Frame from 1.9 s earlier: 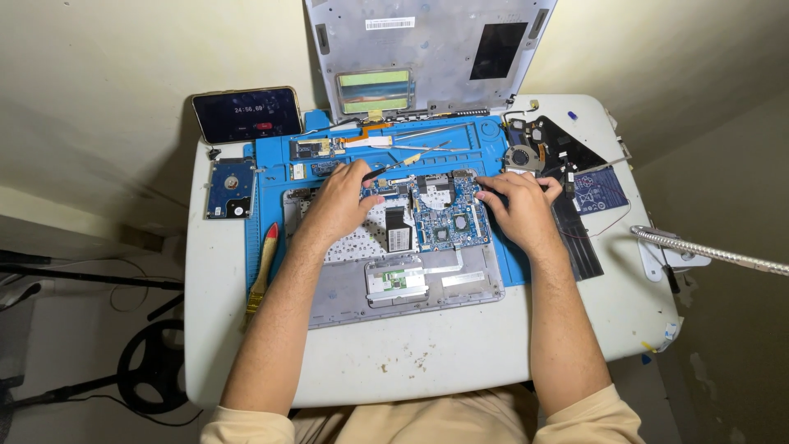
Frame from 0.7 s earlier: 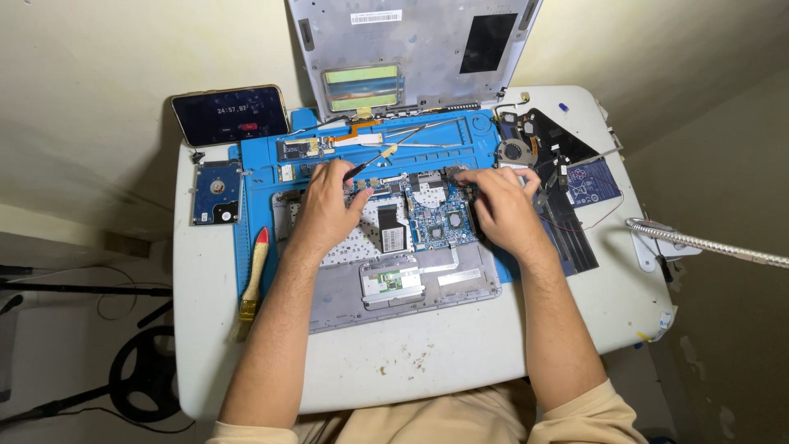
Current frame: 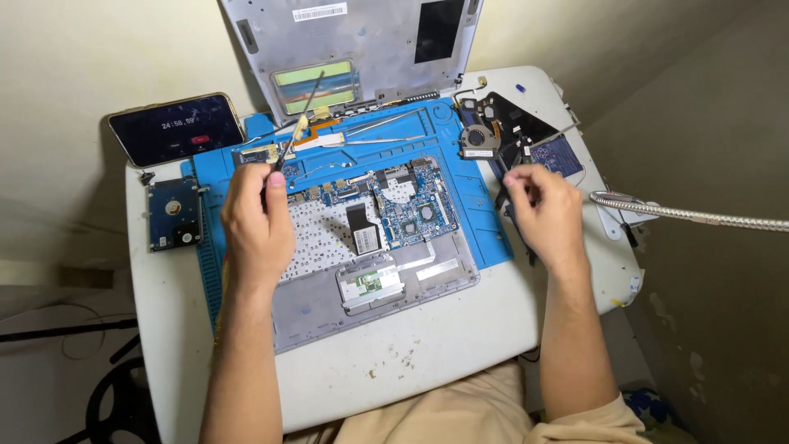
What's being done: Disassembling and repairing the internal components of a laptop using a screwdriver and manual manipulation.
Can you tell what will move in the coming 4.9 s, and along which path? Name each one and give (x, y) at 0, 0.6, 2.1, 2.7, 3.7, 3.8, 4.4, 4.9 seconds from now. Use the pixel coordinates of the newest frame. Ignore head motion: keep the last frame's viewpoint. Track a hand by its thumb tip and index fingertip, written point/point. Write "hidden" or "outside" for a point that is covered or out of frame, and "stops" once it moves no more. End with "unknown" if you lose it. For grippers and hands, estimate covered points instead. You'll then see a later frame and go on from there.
black-handled screwdriver with taped shaft: (290, 143) (348, 304) (370, 322) (367, 320) (426, 143) (430, 139) (422, 110) (427, 112)
left hand: (276, 176)/(285, 186) (320, 323)/(320, 317) (334, 339)/(333, 335) (332, 338)/(328, 335) (384, 117)/(387, 147) (387, 124)/(400, 130) (446, 75)/(423, 80) (454, 79)/(434, 76)
right hand: (511, 181)/(509, 179) (478, 202)/(478, 204) (440, 288)/(457, 279) (435, 294)/(446, 289) (423, 161)/(438, 136) (425, 152)/(439, 129) (411, 146)/(431, 129) (417, 145)/(442, 134)

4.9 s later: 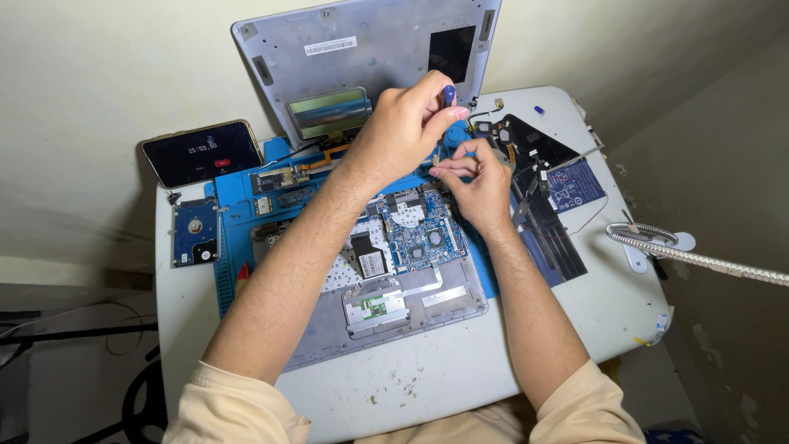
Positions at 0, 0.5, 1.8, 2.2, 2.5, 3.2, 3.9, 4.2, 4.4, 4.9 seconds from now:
black-handled screwdriver with taped shaft: (439, 141) (439, 142) (444, 155) (441, 157) (441, 155) (437, 163) (440, 161) stops
left hand: (463, 111)/(443, 108) (463, 112)/(448, 108) (436, 105)/(448, 120) (441, 113)/(444, 123) (431, 117)/(445, 127) (444, 135)/(443, 123) (452, 123)/(449, 121) (446, 111)/(454, 127) (451, 123)/(457, 124) (441, 120)/(458, 127)
right hand: (431, 171)/(456, 160) (432, 171)/(456, 162) (442, 187)/(454, 178) (444, 186)/(449, 183) (446, 187)/(443, 182) (444, 183)/(442, 180) (451, 179)/(447, 175) (451, 177)/(449, 170) stops

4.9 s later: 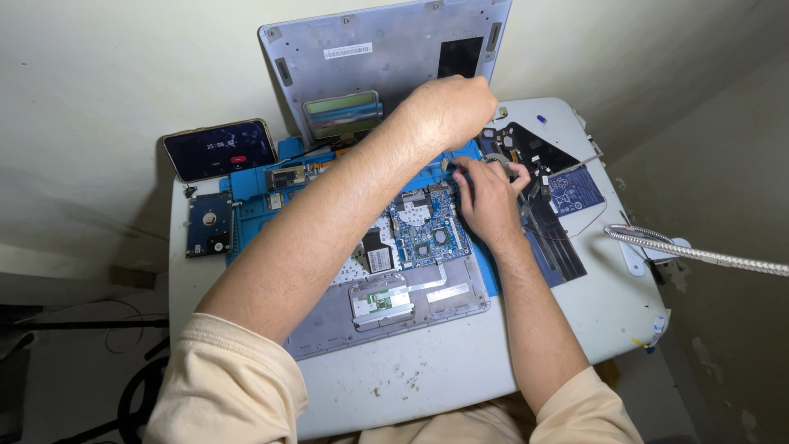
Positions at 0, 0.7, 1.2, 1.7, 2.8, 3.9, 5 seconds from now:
black-handled screwdriver with taped shaft: (446, 159) (447, 162) (445, 164) (445, 165) hidden (337, 302) (376, 313)
left hand: (447, 123)/(463, 130) (455, 130)/(455, 132) (454, 148)/(459, 131) (453, 154)/(457, 131) (408, 112)/(413, 132) (308, 317)/(311, 317) (327, 325)/(332, 330)
right hand: (460, 175)/(455, 166) (459, 174)/(454, 166) (458, 174)/(453, 167) (459, 173)/(452, 165) (488, 165)/(490, 135) (475, 253)/(474, 251) (449, 290)/(469, 275)

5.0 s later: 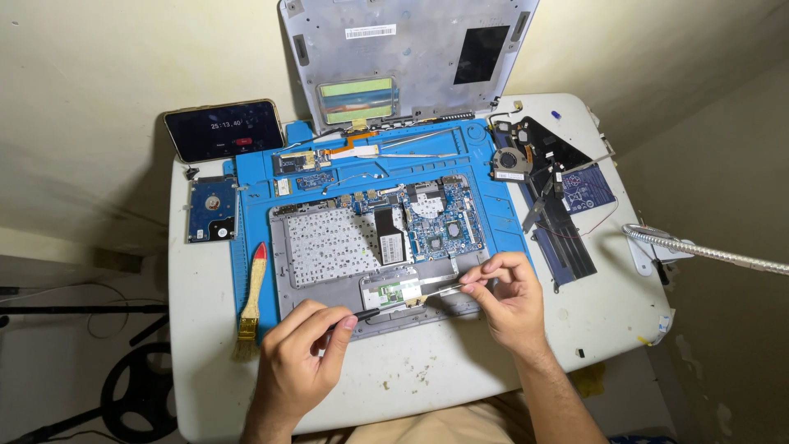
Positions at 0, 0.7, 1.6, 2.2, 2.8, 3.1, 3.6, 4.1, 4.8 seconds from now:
black-handled screwdriver with taped shaft: (394, 307) (402, 299) (456, 153) (456, 154) (456, 158) (457, 156) (459, 154) (457, 157) (454, 159)
left hand: (348, 319)/(351, 324) (361, 309)/(360, 299) (444, 109)/(453, 122) (458, 114)/(458, 124) (460, 122)/(465, 124) (462, 125)/(466, 123) (476, 121)/(479, 129) (465, 143)/(474, 122) (474, 138)/(468, 127)
right hand: (465, 286)/(487, 271) (468, 287)/(493, 270) (454, 162)/(482, 148) (453, 167)/(479, 156) (457, 169)/(481, 159) (455, 170)/(479, 160) (453, 175)/(470, 157) (452, 183)/(467, 162) (457, 184)/(471, 173)

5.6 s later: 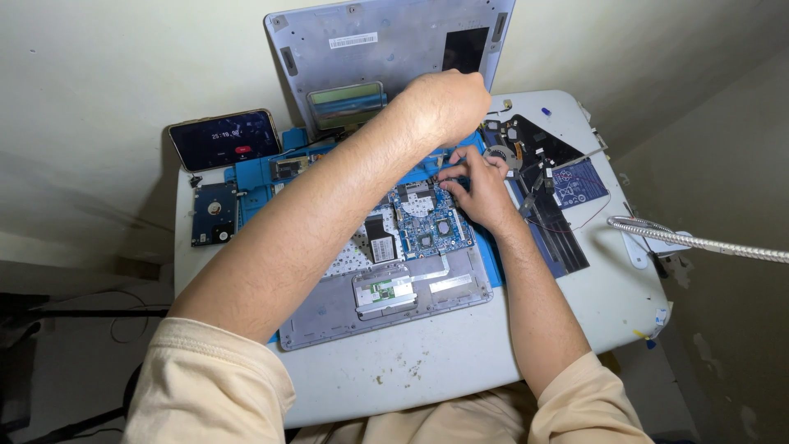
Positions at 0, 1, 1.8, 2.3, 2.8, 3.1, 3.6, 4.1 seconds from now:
left hand: (441, 129)/(452, 125) (457, 144)/(453, 138) (454, 137)/(478, 99) (455, 143)/(488, 113) (448, 132)/(480, 125) (461, 145)/(459, 124) (440, 136)/(477, 108) (468, 157)/(474, 115)
right hand: (444, 183)/(452, 165) (451, 144)/(440, 144) (445, 136)/(454, 93) (440, 139)/(478, 113) (443, 144)/(477, 112) (442, 143)/(473, 115) (447, 136)/(470, 110) (441, 139)/(478, 120)

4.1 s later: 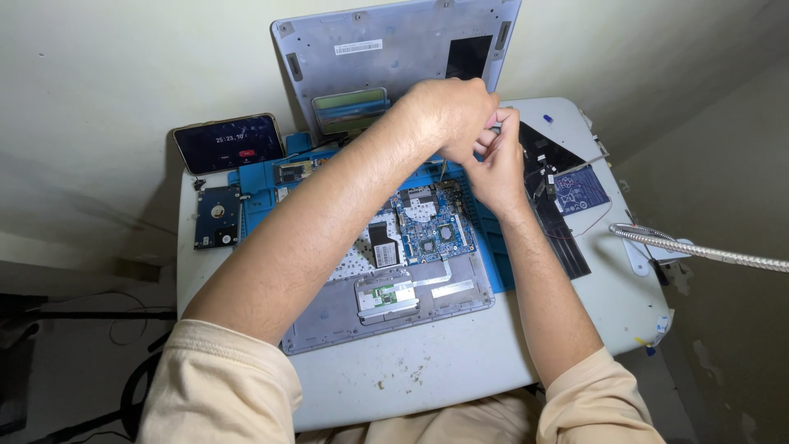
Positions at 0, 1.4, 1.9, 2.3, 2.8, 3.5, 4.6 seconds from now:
black-handled screwdriver with taped shaft: (445, 163) (448, 161) (446, 157) (445, 163) (446, 160) (446, 163) (440, 133)
left hand: (472, 163)/(477, 121) (447, 140)/(478, 139) (459, 145)/(482, 119) (472, 164)/(481, 129) (462, 152)/(490, 130) (454, 158)/(482, 125) (415, 113)/(416, 104)
right hand: (445, 145)/(482, 127) (438, 148)/(470, 126) (448, 143)/(469, 107) (452, 146)/(488, 135) (443, 145)/(493, 124) (439, 149)/(482, 126) (503, 159)/(506, 159)

